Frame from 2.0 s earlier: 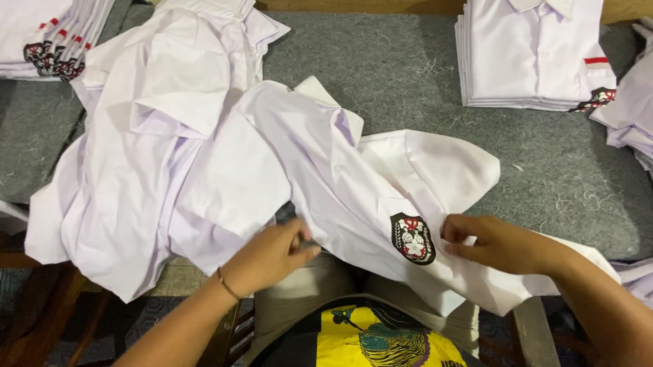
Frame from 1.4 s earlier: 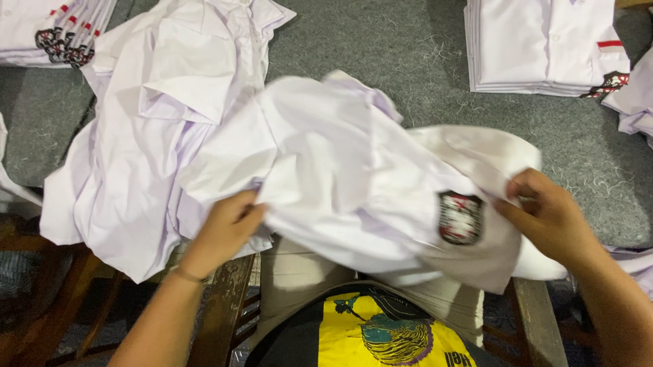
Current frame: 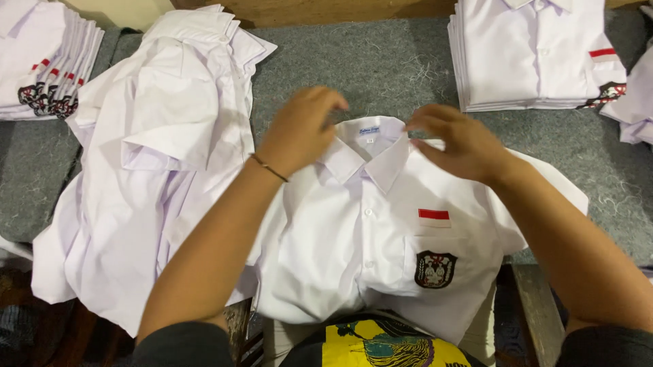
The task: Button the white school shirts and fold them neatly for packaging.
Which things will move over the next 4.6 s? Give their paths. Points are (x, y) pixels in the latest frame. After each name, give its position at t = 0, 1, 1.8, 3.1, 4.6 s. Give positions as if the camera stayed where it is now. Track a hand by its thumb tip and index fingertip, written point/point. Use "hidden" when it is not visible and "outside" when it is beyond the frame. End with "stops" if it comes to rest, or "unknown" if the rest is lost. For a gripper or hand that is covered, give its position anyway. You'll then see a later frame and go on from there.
white school shirt with flag and crest patches: (375, 236) (377, 219) (373, 217) stops
left hand: (330, 127)/(341, 111) (368, 159)/(364, 164) (346, 140)/(355, 139) (340, 120)/(337, 120) (335, 135)/(348, 115)
right hand: (412, 145)/(406, 126) (382, 147)/(383, 152) (377, 141)/(377, 137) (362, 163)/(370, 174) (355, 165)/(366, 168)

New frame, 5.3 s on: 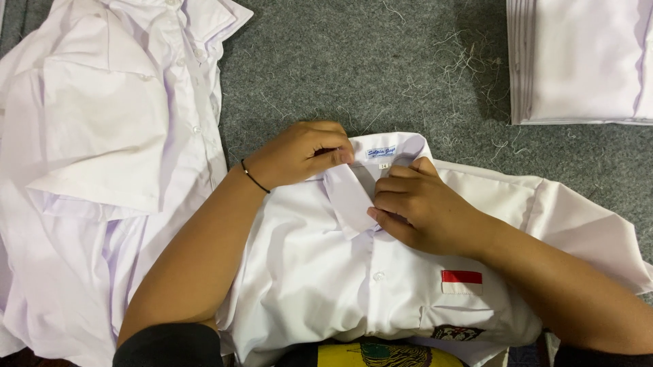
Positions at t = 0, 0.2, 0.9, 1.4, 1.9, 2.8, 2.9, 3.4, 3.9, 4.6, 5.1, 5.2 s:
left hand: (353, 153)/(352, 156) (358, 163)/(340, 160) (329, 159)/(336, 149) (331, 175)/(344, 154) (325, 182)/(353, 135) (325, 163)/(344, 144) (328, 163)/(341, 163) (333, 163)/(341, 167) (325, 177)/(340, 170) (346, 157)/(344, 162) (350, 154)/(354, 147) (349, 154)/(355, 141)
right hand: (373, 208)/(386, 217) (375, 211)/(385, 220) (371, 203)/(382, 207) (368, 204)/(380, 206) (366, 207)/(381, 209) (363, 208)/(381, 210) (362, 206)/(380, 211) (363, 207)/(381, 209) (363, 210)/(379, 210) (400, 165)/(403, 157) (405, 139)/(408, 145) (400, 139)/(410, 148)

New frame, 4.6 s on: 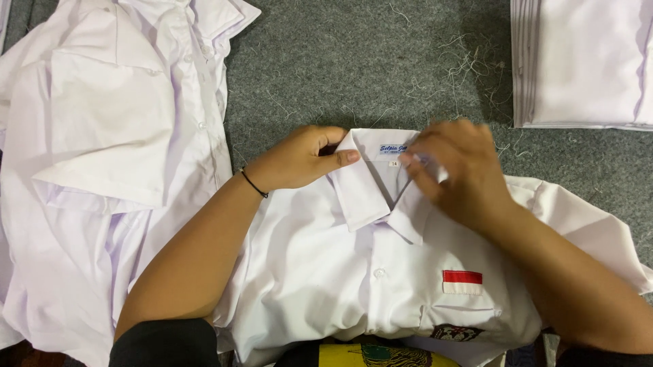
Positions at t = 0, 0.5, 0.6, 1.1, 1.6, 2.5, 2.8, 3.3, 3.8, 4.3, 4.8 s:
left hand: (352, 155)/(349, 159) (357, 151)/(360, 145) (356, 152)/(362, 139) (357, 146)/(365, 135) (349, 138)/(335, 138) (405, 238)/(433, 197) (413, 245)/(431, 189) (415, 241)/(418, 195) (348, 138)/(359, 128) (349, 138)/(356, 125) (348, 135)/(349, 118)
right hand: (406, 163)/(409, 156) (411, 138)/(414, 145) (406, 138)/(416, 147) (412, 126)/(433, 133) (439, 138)/(425, 134) (430, 144)/(428, 121) (427, 139)/(431, 117) (393, 179)/(371, 148) (401, 154)/(398, 112) (365, 206)/(366, 148) (365, 205)/(363, 152)

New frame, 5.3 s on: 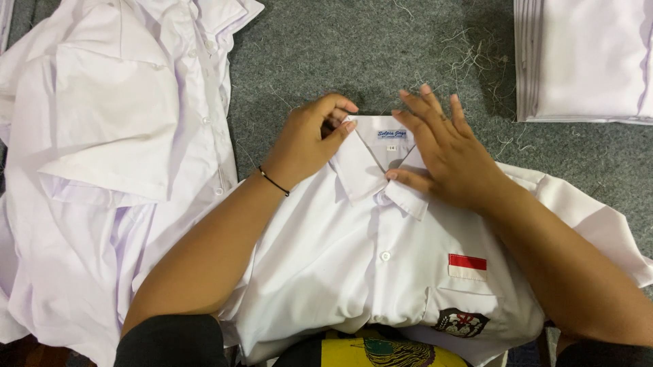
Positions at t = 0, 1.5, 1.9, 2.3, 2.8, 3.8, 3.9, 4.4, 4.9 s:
white school shirt with flag and crest patches: (391, 260) (395, 261) (396, 261) (396, 260) (396, 259) (402, 257) (399, 256) (354, 266) (350, 265)
left hand: (350, 126)/(355, 112) (407, 186)/(396, 184) (406, 182)/(395, 190) (404, 181)/(395, 189) (400, 178)/(389, 184) (383, 140)/(366, 114) (376, 136)/(355, 125) (246, 109)/(219, 103) (244, 110)/(221, 102)
right hand: (389, 176)/(397, 114) (420, 175)/(416, 170) (423, 171)/(421, 169) (431, 146)/(431, 144) (432, 127)/(443, 127) (529, 190)/(539, 166) (551, 212)/(563, 180) (623, 207)/(624, 221) outside

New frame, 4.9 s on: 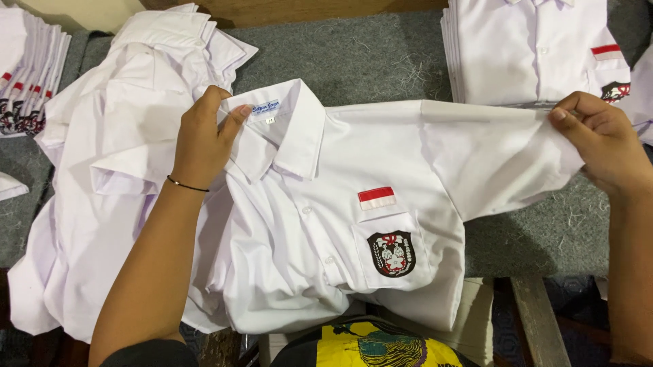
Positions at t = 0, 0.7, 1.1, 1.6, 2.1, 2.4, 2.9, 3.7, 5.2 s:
white school shirt with flag and crest patches: (332, 224) (342, 221) (343, 219) (343, 216) (343, 216) (344, 215) (349, 216) (343, 213) (330, 158)
left hand: (244, 106)/(228, 103) (331, 167)/(321, 141) (327, 167)/(322, 141) (327, 166)/(323, 140) (326, 166)/(323, 139) (327, 165)/(324, 139) (330, 165)/(329, 138) (272, 130)/(260, 123) (324, 115)/(317, 92)
right hand: (554, 110)/(555, 124) (512, 154)/(535, 106) (520, 162)/(549, 104) (382, 183)/(370, 154) (499, 134)/(505, 112) (463, 139)/(466, 103) (463, 137)/(463, 109) (513, 131)/(515, 122) (375, 136)/(365, 109)

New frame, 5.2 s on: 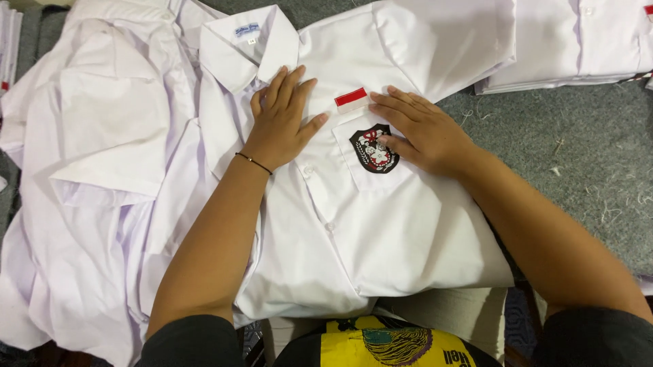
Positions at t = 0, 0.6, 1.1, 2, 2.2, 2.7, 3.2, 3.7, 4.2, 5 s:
left hand: (323, 114)/(313, 85) (313, 112)/(315, 87) (312, 114)/(315, 89) (308, 172)/(309, 168) (302, 172)/(306, 167) (298, 175)/(306, 169) (300, 172)/(305, 168) (297, 174)/(305, 169) (293, 174)/(296, 169) (299, 178)/(299, 171)
right hand: (383, 139)/(371, 106) (373, 171)/(366, 169) (378, 188)/(386, 178) (325, 193)/(318, 170) (327, 192)/(319, 170) (327, 195)/(317, 171) stops

